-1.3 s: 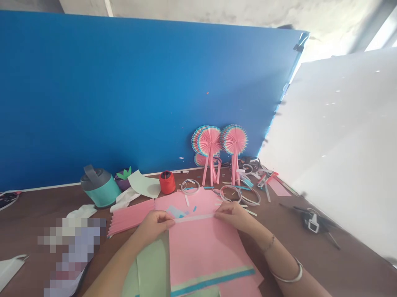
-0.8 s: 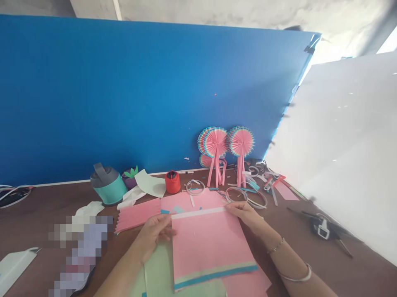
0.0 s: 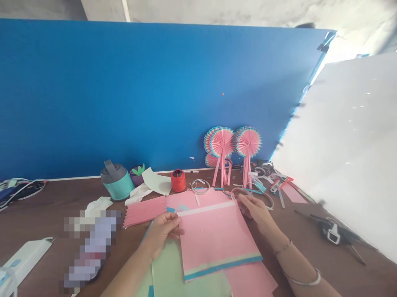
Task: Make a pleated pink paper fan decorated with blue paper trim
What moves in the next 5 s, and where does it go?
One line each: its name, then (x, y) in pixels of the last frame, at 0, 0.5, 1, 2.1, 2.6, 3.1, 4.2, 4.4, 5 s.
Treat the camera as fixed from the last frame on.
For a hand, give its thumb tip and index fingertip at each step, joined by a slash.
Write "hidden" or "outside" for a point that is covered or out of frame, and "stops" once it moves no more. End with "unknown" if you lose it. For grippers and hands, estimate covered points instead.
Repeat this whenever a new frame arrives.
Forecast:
pink paper sheet with blue and green trim: (216, 238) (219, 244) (219, 245) (219, 244) (220, 244) (220, 244) (221, 244) (221, 244) (203, 237)
white tape backing strip: (207, 209) (215, 212) (212, 212) (209, 211) (210, 210) (210, 210) (211, 209) (211, 209) (242, 193)
left hand: (184, 218)/(180, 222) (188, 223)/(188, 227) (189, 227)/(189, 232) (188, 229)/(190, 236) (188, 229)/(190, 234) (188, 230)/(190, 235) (189, 230)/(190, 235) (189, 229)/(191, 234) (171, 214)/(170, 218)
right hand: (240, 195)/(240, 204) (194, 221)/(188, 225) (195, 225)/(190, 230) (195, 227)/(189, 231) (195, 228)/(190, 232) (195, 229)/(190, 232) (196, 228)/(191, 233) (196, 227)/(191, 231) (270, 183)/(273, 184)

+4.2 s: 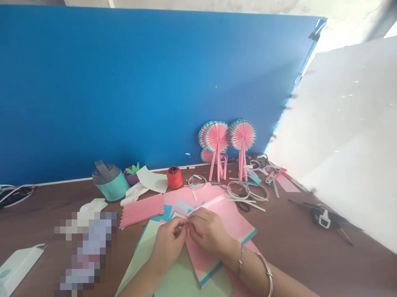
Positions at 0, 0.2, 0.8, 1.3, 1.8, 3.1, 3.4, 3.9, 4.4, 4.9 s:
pink paper sheet with blue and green trim: (219, 237) (219, 237) (201, 231) (212, 249) (216, 255) (212, 251) (211, 255) stops
white tape backing strip: (208, 204) (208, 204) (238, 185) (227, 177) (225, 193) (250, 206) stops
long blue paper strip: hidden hidden hidden hidden hidden (216, 179) (196, 194) (186, 212) (196, 218) (196, 222)
left hand: (186, 226)/(188, 231) (187, 225)/(189, 229) (168, 211)/(167, 215) (176, 227)/(174, 225) (180, 231)/(175, 230) (175, 213)/(173, 213) (171, 206)/(177, 200) (180, 216)/(178, 225) (178, 218)/(174, 226) (176, 223)/(175, 227)
right hand: (193, 223)/(189, 228) (194, 222)/(189, 227) (265, 174)/(267, 175) (225, 186)/(222, 181) (221, 198)/(232, 207) (221, 176)/(221, 174) (209, 187)/(206, 188) (209, 208)/(200, 208) (217, 213)/(219, 218) (217, 214)/(224, 221)

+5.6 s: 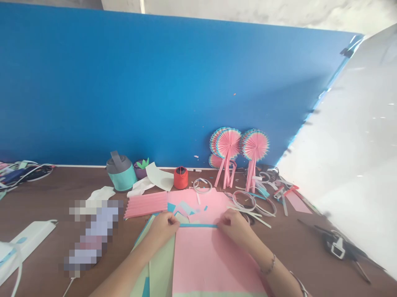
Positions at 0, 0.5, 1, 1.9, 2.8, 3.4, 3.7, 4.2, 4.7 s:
white tape backing strip: (263, 216) (263, 216) (263, 216) (263, 216) (263, 216) (263, 216) (255, 216) (243, 216) (243, 216)
short blue paper strip: hidden hidden hidden hidden hidden hidden hidden (245, 193) (239, 188)
thin white tape roll: (244, 200) (244, 200) (244, 200) (244, 200) (244, 200) (244, 200) (239, 202) (221, 203) (221, 203)
left hand: (177, 225)/(177, 229) (175, 226)/(176, 229) (173, 226)/(174, 230) (171, 224)/(172, 223) (199, 264)/(213, 251) (198, 262)/(203, 261) (198, 260)/(205, 259) (201, 259)/(207, 260) (199, 260)/(203, 263)
right hand: (221, 224)/(228, 229) (221, 224)/(228, 230) (223, 225)/(228, 228) (230, 227)/(230, 228) (246, 199)/(241, 198) (256, 204)/(246, 199) (246, 214)/(237, 212) (252, 194)/(246, 195) (242, 193)/(239, 196)

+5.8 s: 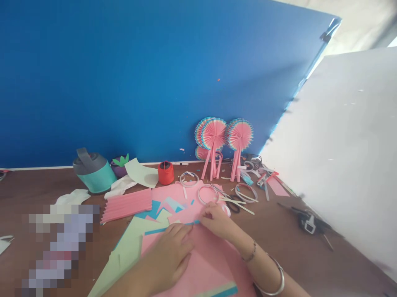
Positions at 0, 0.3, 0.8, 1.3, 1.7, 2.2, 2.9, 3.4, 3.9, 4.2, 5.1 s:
right hand: (203, 219)/(206, 224) (204, 220)/(206, 224) (204, 220)/(207, 224) (204, 220)/(206, 224) (204, 221)/(205, 225) (204, 221)/(204, 224) (204, 216)/(207, 221) (203, 220)/(205, 225) (203, 220)/(206, 224) (204, 220)/(206, 224) (211, 220)/(215, 222)

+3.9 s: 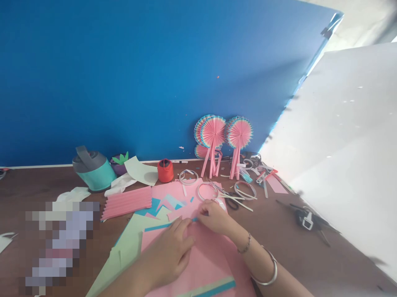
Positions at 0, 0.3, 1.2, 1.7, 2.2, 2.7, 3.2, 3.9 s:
pink paper sheet with blue and green trim: (188, 255) (188, 255) (188, 255) (188, 255) (188, 255) (188, 255) (181, 243) (164, 236)
long blue paper strip: (166, 225) (166, 225) (166, 225) (166, 225) (166, 225) (166, 225) (164, 208) (160, 201)
short blue paper strip: (195, 219) (196, 219) (200, 218) (202, 218) (204, 218) (202, 216) (194, 207) (197, 209)
left hand: (185, 249)/(189, 253) (186, 248)/(189, 252) (191, 249)/(195, 245) (190, 248)/(193, 247) (191, 248)/(192, 248) (191, 250)/(193, 246) (173, 223)/(179, 219) (193, 211)/(198, 204)
right hand: (203, 217)/(205, 221) (203, 217)/(205, 221) (210, 217)/(214, 219) (215, 218)/(220, 217) (219, 216)/(225, 212) (209, 214)/(213, 218) (205, 208)/(206, 213) (204, 209)/(199, 210)

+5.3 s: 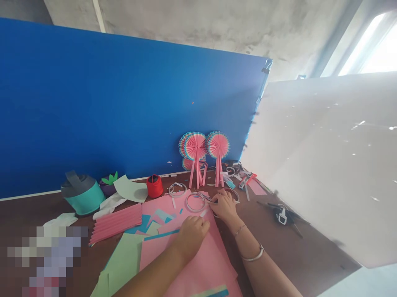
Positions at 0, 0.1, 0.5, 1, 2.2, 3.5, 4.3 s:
pink paper sheet with blue and green trim: (183, 264) (183, 265) (179, 253) (178, 265) (179, 271) stops
long blue paper strip: (165, 234) (165, 236) (151, 224) (160, 237) stops
short blue paper strip: hidden hidden (181, 207) (190, 223) (177, 232) hidden hidden
pale green paper strip: (211, 200) (211, 201) (207, 197) (203, 193) (150, 212) (155, 243) (155, 242)
left hand: (200, 229)/(205, 231) (198, 231)/(205, 234) (181, 217)/(187, 215) (193, 262)/(199, 245) (147, 209)/(146, 216) (133, 250)/(133, 259) (133, 251)/(134, 259)
right hand: (214, 204)/(212, 203) (215, 205)/(212, 205) (210, 196)/(211, 199) (211, 194)/(210, 197) (157, 212)/(155, 213) (176, 229)/(183, 234) (177, 228)/(185, 232)

